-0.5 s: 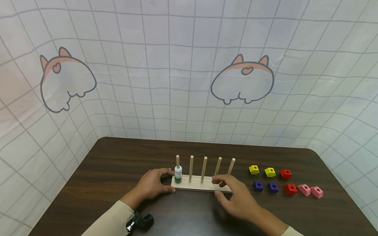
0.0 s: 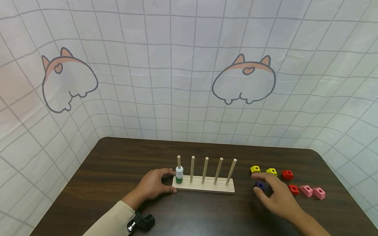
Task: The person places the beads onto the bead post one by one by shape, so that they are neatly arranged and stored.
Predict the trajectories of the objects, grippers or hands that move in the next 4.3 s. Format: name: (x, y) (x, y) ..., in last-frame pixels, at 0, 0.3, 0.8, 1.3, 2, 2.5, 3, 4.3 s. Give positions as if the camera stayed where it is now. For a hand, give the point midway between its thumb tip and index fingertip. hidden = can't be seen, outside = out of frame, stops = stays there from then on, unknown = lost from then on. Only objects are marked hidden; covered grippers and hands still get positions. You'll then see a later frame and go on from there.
purple square bead: (259, 186) (259, 186) (259, 186) (259, 186) (255, 178) (252, 167) (249, 157) (222, 153)
right hand: (250, 180) (258, 182) (256, 185) (257, 186) (254, 178) (251, 166) (248, 158) (222, 153)

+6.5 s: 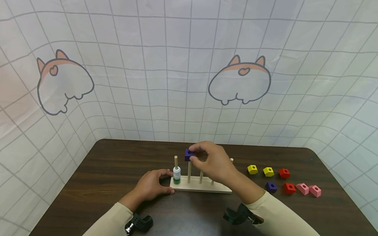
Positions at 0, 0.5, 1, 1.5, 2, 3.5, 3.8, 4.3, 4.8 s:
purple square bead: (189, 155) (190, 157) (189, 165) (189, 173) (189, 177) (189, 182) stops
right hand: (190, 154) (190, 157) (191, 160) (192, 165) (192, 170) (215, 185) (233, 183) (261, 181) (264, 185)

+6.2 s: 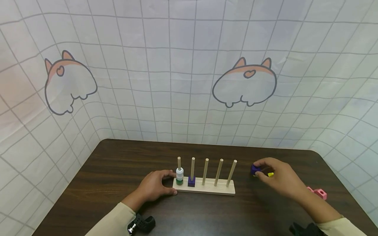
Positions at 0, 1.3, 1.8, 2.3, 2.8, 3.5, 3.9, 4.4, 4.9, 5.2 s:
purple square bead: (255, 170) (241, 158) (233, 155) (224, 154) (216, 155) (204, 156) (198, 156) (193, 157) (195, 158) (194, 163)
right hand: (252, 168) (237, 157) (231, 154) (222, 154) (214, 155) (203, 155) (197, 155) (192, 156) (194, 158) (193, 161)

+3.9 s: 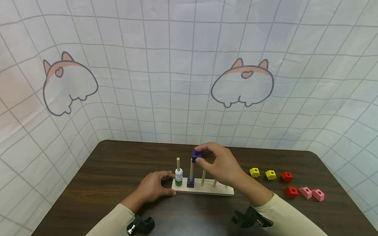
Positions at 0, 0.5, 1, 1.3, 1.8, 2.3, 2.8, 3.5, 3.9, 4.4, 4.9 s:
purple square bead: (196, 156) (192, 157) (194, 158) (193, 163) (192, 171) (192, 178) stops
right hand: (195, 155) (191, 156) (192, 158) (192, 162) (195, 163) (193, 172) (194, 174) (206, 179) (233, 183) (270, 180) (283, 184)

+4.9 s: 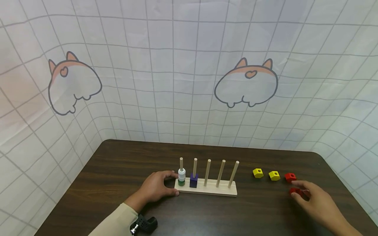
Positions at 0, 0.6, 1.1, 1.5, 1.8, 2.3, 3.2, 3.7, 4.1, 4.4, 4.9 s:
red square bead: (295, 192) (291, 191) (288, 191) (277, 188) (270, 181) (264, 172) (254, 159) (246, 158) (239, 158) (233, 160) (224, 159)
right hand: (286, 185) (288, 186) (284, 188) (272, 185) (264, 178) (259, 169) (250, 158) (242, 157) (235, 156) (230, 157) (222, 158)

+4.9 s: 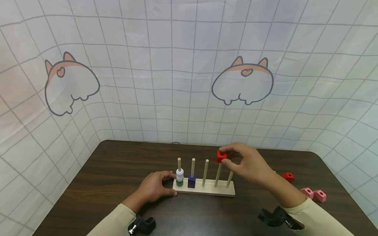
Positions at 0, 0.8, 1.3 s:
red square bead: (221, 156) (209, 155) (201, 154)
right hand: (220, 156) (208, 155) (201, 154)

